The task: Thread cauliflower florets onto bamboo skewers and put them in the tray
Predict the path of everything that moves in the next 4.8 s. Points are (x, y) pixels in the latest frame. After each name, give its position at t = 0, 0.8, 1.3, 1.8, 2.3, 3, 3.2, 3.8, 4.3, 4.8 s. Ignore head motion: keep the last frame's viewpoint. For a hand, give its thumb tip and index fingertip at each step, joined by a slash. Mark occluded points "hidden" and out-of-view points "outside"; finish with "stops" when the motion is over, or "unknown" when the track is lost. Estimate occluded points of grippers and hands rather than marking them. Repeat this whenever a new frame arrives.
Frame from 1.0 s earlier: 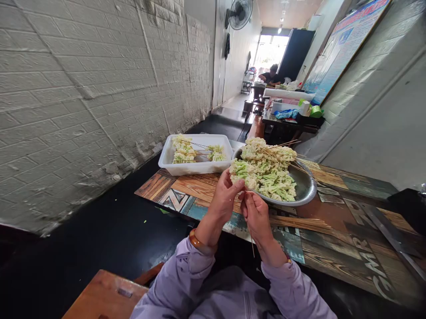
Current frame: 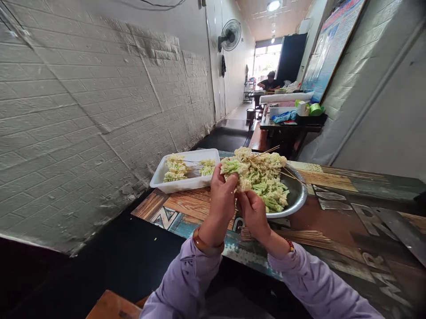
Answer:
bamboo skewer loaded with cauliflower: (236, 173) (249, 173) (246, 176) (246, 178) (246, 181) (245, 176) (241, 178) (225, 183) (223, 188) (227, 190)
left hand: (239, 175)/(232, 163) (255, 172)/(243, 159) (249, 176)/(234, 161) (240, 167)/(237, 160) (242, 169)/(239, 170) (234, 165)/(238, 166) (238, 170)/(232, 168) (210, 180)/(212, 178) (207, 186)/(210, 184) (214, 200)/(218, 199)
right hand: (240, 192)/(237, 204) (251, 190)/(244, 197) (249, 196)/(242, 201) (249, 195)/(243, 204) (248, 199)/(245, 208) (248, 192)/(241, 198) (244, 194)/(235, 198) (240, 199)/(235, 198) (239, 202)/(237, 201) (213, 185)/(217, 186)

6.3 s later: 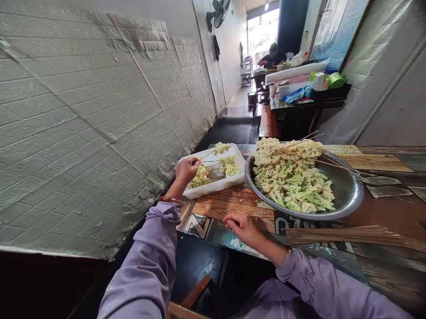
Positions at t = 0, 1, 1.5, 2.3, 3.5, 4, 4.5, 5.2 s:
bamboo skewer loaded with cauliflower: (218, 149) (225, 157) (227, 154) stops
left hand: (199, 163)/(200, 165) (204, 158)/(204, 159) (212, 161)/(209, 151) (214, 166)/(210, 156) (252, 178)/(251, 171) (278, 217)/(277, 211) (278, 228)/(278, 223) (286, 230)/(287, 235)
right hand: (228, 221)/(223, 224) (228, 221)/(222, 225) (227, 221)/(222, 225) (228, 221)/(221, 223) (228, 230)/(222, 230) (313, 238)/(302, 231) (309, 235)/(304, 227) (305, 238)/(300, 230)

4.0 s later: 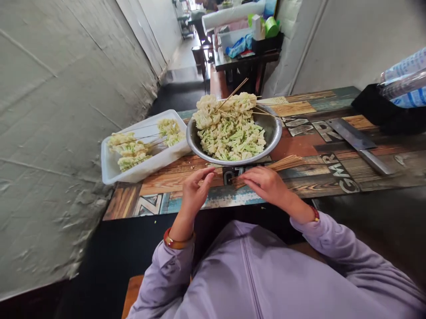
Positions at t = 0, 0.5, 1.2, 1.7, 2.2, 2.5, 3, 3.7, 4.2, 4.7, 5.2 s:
thin bamboo skewer: hidden hidden hidden hidden hidden hidden hidden (284, 195) (265, 189) (265, 193) (264, 193)
cauliflower floret with green stem: hidden hidden hidden hidden hidden hidden hidden hidden (239, 140) (234, 130) (218, 149)
left hand: (214, 174)/(216, 170) (217, 184)/(219, 180) (225, 184)/(227, 187) (187, 181)/(190, 186) (151, 185)/(154, 189) (204, 180)/(206, 187) (235, 196)/(233, 183) (226, 167)/(228, 162) (241, 144)/(244, 143) (236, 129)/(233, 128) (212, 147)/(212, 143)
right hand: (244, 182)/(238, 179) (246, 181)/(243, 176) (241, 184)/(238, 180) (245, 181)/(244, 171) (275, 170)/(270, 166) (239, 189)/(228, 181) (241, 187)/(236, 188) (265, 173)/(262, 177) (258, 169)/(253, 175) (258, 173)/(255, 178) (257, 174)/(255, 176)

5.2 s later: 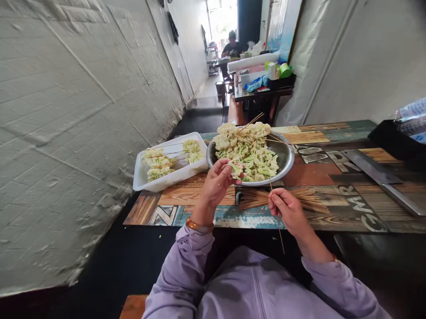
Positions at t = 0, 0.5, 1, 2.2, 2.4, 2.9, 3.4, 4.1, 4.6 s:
thin bamboo skewer: (277, 217) (250, 214) (249, 222) (250, 228) (251, 230) (253, 228) (258, 224) stops
cauliflower floret with green stem: (236, 169) (218, 181) (215, 190) (216, 190) (216, 189) (219, 188) (225, 185) (229, 185) (231, 188)
left hand: (232, 167)/(232, 163) (219, 184)/(218, 181) (220, 192)/(217, 179) (216, 193)/(215, 186) (217, 192)/(216, 186) (219, 191)/(218, 185) (227, 188)/(225, 181) (234, 185)/(230, 185) (236, 188)/(233, 186)
right hand: (271, 196)/(269, 199) (240, 202)/(233, 196) (235, 205)/(229, 198) (236, 210)/(226, 199) (236, 211)/(226, 200) (239, 210)/(228, 198) (243, 204)/(233, 194) (245, 202)/(237, 195) (245, 202)/(238, 195)

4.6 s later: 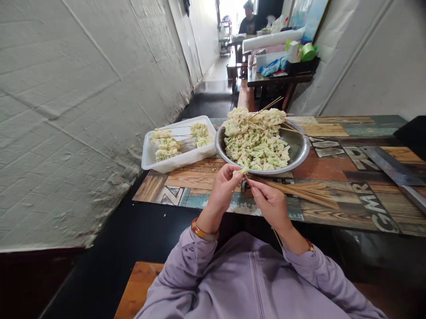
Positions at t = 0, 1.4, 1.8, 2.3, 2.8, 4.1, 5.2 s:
thin bamboo skewer: (264, 209) (267, 208) (265, 210) (271, 202) (282, 199) stops
cauliflower floret with green stem: (240, 173) (245, 178) (242, 177) (253, 178) (264, 176) stops
left hand: (246, 173)/(241, 171) (248, 177)/(244, 182) (243, 177)/(239, 181) (244, 162)/(243, 162) (248, 159)/(252, 160) (259, 148)/(259, 135) (258, 148)/(250, 148)
right hand: (253, 189)/(246, 181) (252, 185)/(246, 188) (249, 187)/(244, 192) (260, 182)/(256, 187) (272, 179)/(267, 185) (271, 180)/(265, 184) (269, 179)/(263, 184)

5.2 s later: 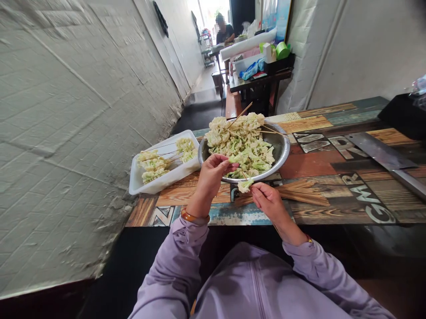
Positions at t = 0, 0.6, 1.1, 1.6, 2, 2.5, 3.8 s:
thin bamboo skewer: (265, 210) (262, 210) (261, 212) (261, 212) (259, 214) (255, 216) (254, 218)
cauliflower floret with green stem: (245, 185) (242, 187) (240, 186) (240, 187) (238, 187) (232, 190) (232, 192)
small cauliflower floret: (236, 159) (234, 168) (234, 173) (233, 173) (230, 175) (224, 179) (221, 185)
left hand: (233, 161)/(227, 161) (236, 170)/(231, 163) (237, 173)/(232, 172) (236, 173)/(228, 170) (232, 175)/(226, 172) (224, 174)/(221, 175) (226, 181)/(223, 181)
right hand: (252, 189)/(249, 194) (248, 191)/(246, 196) (247, 190)/(243, 195) (247, 191)/(243, 195) (245, 193)/(241, 196) (239, 194)/(236, 197) (239, 196)/(236, 201)

